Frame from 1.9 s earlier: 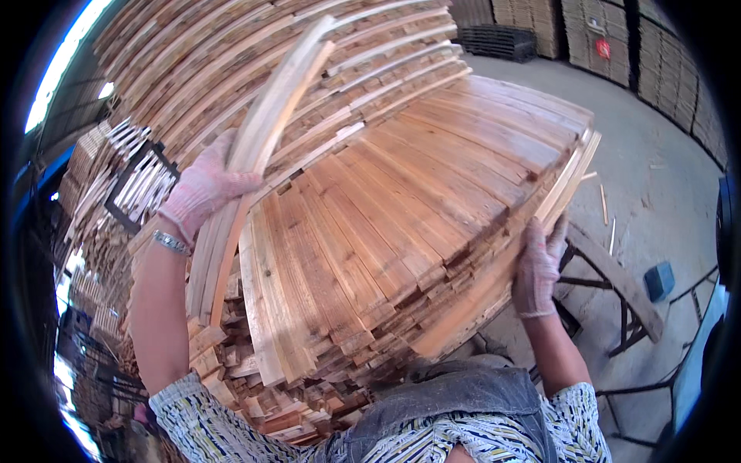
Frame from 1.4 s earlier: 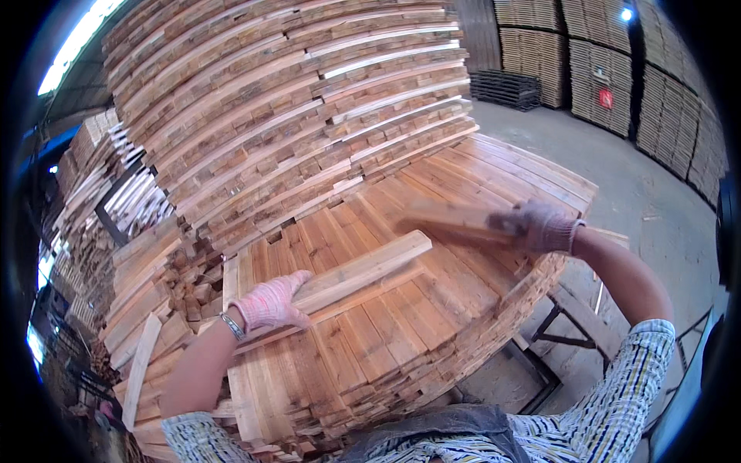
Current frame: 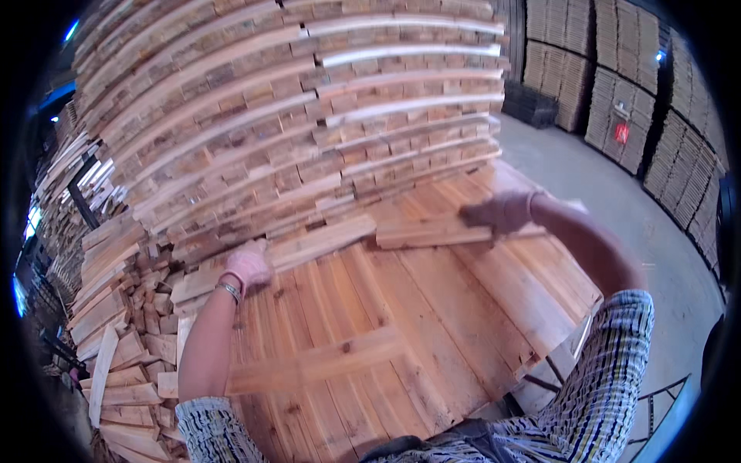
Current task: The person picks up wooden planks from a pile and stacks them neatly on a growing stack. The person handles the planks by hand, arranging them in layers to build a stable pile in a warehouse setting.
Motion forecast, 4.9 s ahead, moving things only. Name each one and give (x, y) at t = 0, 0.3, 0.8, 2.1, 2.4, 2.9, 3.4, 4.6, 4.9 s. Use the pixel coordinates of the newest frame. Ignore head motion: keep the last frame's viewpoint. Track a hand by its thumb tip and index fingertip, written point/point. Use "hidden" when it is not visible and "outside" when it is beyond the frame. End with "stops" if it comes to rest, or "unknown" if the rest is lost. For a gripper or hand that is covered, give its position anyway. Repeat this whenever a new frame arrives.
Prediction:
small bunch of wooden planks: (278, 257) (285, 253) (289, 242) (272, 276) stops
small bunch of wooden planks: (475, 226) (469, 204) (480, 182) (453, 215) (444, 234) (485, 218) stops
narrow wooden planks: (313, 362) (313, 362) (313, 362) outside outside outside outside outside outside
left hand: (268, 268)/(265, 250) (274, 257)/(270, 239) (292, 262)/(284, 227) outside outside unknown
right hand: (491, 244)/(462, 211) (487, 206)/(462, 194) (471, 190)/(465, 187) (486, 221)/(467, 198) (486, 231)/(462, 206) unknown

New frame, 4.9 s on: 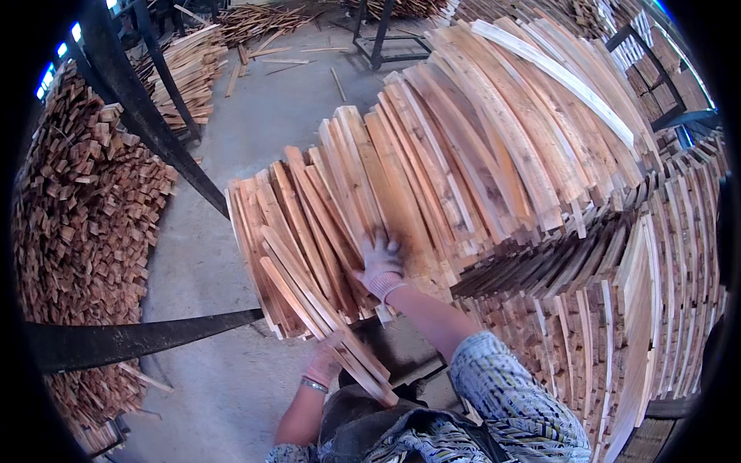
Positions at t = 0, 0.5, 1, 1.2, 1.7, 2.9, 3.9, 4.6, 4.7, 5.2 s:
narrow wooden planks: (324, 324) (326, 328) (325, 327) (328, 325) (327, 325) hidden (676, 378) (640, 371) stops
few narrow wooden planks: (359, 197) (356, 207) (348, 204) (352, 198) (357, 205) hidden (665, 411) (635, 432) (641, 420) (627, 436)
right hand: (362, 270)/(372, 234) (369, 284)/(366, 264) (355, 274)/(354, 255) (364, 272)/(364, 259) (369, 277)/(380, 260) unknown

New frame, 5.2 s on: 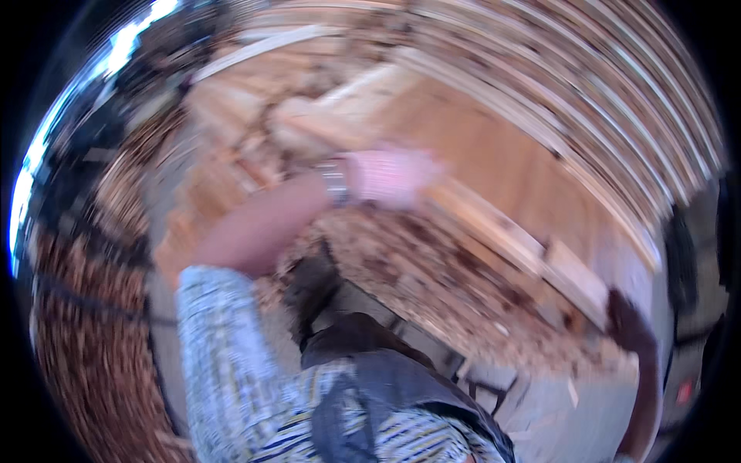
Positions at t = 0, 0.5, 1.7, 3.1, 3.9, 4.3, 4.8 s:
narrow wooden planks: (417, 183) (380, 137) stops
large bundle of wooden planks: hidden (159, 251) (171, 205) (195, 245) (214, 265) (205, 270) (168, 184)
left hand: (422, 215)/(431, 171) (402, 247)/(412, 186) (182, 227)/(180, 247) (224, 301)/(234, 299) (232, 305)/(242, 299) (235, 320)/(249, 317) (202, 200)/(223, 199)
right hand: (606, 326)/(611, 289) (475, 351)/(471, 309) (226, 248)/(230, 234) (249, 274)/(256, 283) (255, 272)/(261, 283) (252, 299)/(264, 300) (194, 241)/(205, 207)

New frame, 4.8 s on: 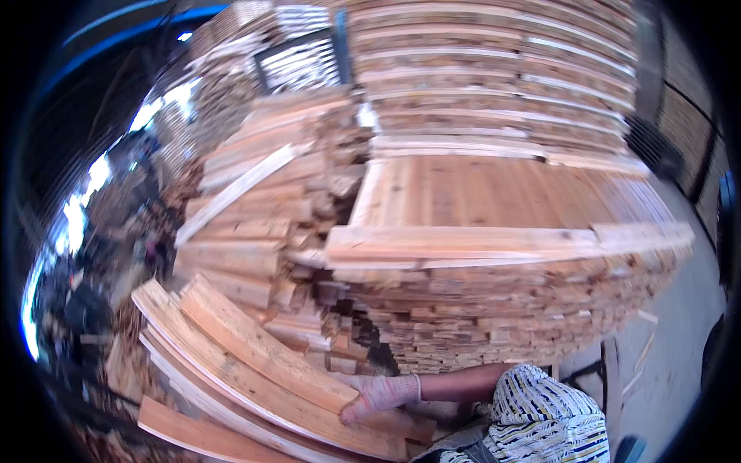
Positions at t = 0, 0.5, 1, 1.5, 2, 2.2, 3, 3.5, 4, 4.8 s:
large bundle of wooden planks: (255, 376) (658, 176) (663, 148) (652, 145) (595, 139) (556, 137) (453, 122) (380, 117) (373, 126) (419, 103)
pair of reddish wooden planks: hidden hidden (648, 192) (645, 192) (626, 174) stops
left hand: (303, 376)/(318, 364) (513, 115)/(509, 133) (524, 143)/(495, 133) (565, 146)/(530, 117) (440, 140)/(416, 117) (424, 147)/(407, 124) (395, 139)/(396, 143) (374, 143)/(372, 146) (374, 135)/(367, 142) (392, 133)/(377, 117)
right hand: (342, 422)/(314, 382) (607, 159)/(566, 169) (648, 161)/(640, 176) (643, 163)/(644, 161) (559, 145)/(564, 130) (541, 149)/(548, 141) (449, 142)/(451, 136) (507, 154)/(510, 141) (416, 148)/(417, 151) (514, 158)/(526, 133)

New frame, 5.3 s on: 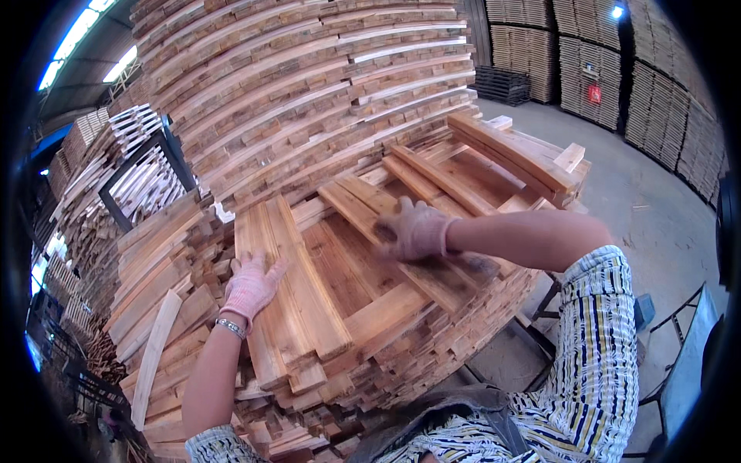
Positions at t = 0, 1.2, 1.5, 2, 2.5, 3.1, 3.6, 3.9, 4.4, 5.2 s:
pair of reddish wooden planks: (512, 156) (512, 156) (512, 156) (512, 156) (506, 155) (512, 166) (518, 156) (497, 165) (433, 235) hidden
left hand: (286, 265)/(262, 254) (285, 264)/(268, 257) (280, 264)/(262, 256) (281, 261)/(265, 251) (287, 264)/(270, 256) (288, 257)/(271, 248) (283, 265)/(266, 257) (285, 268)/(266, 258) (288, 262)/(268, 251) (462, 367)/(434, 343)
right hand: (383, 248)/(390, 219) (443, 190)/(448, 176) (431, 214)/(426, 190) (385, 196)/(383, 177) (511, 161)/(502, 140) (405, 199)/(406, 189) (498, 162)/(490, 150) (482, 171)/(469, 148) (383, 211)/(386, 200) (470, 338)/(457, 311)

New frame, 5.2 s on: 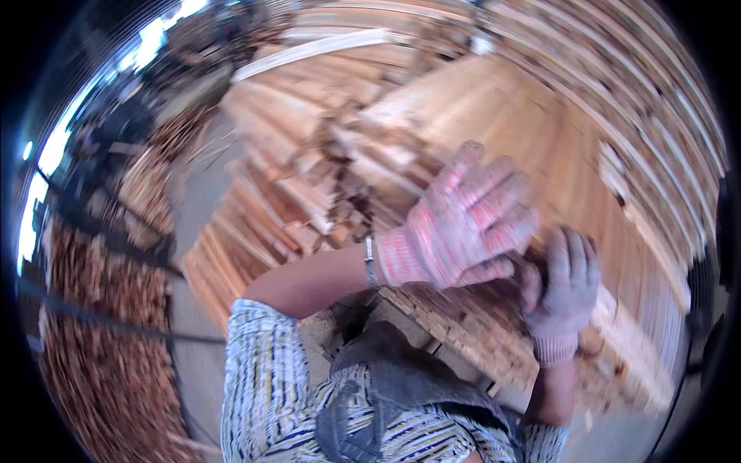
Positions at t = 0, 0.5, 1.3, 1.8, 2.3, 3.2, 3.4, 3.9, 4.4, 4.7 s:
large bundle of wooden planks: hidden (268, 240) (268, 240) (265, 237) (266, 239) (247, 222) (243, 221) (249, 229) stops
left hand: (497, 262)/(525, 199) (446, 250)/(412, 183) (248, 264)/(248, 260) (235, 215)/(230, 227) (223, 213)/(232, 218) (214, 207)/(217, 211) (211, 212)/(222, 212) (214, 207)/(213, 215) (208, 203)/(215, 206) (207, 205)/(218, 209)
right hand: (529, 264)/(556, 231) (527, 348)/(554, 316) (314, 241)/(319, 244) (287, 247)/(295, 249) (265, 263)/(273, 261) (220, 208)/(236, 183) (207, 231)/(210, 210) (283, 201)/(292, 216) (262, 225)/(270, 230) (254, 216)/(261, 224)

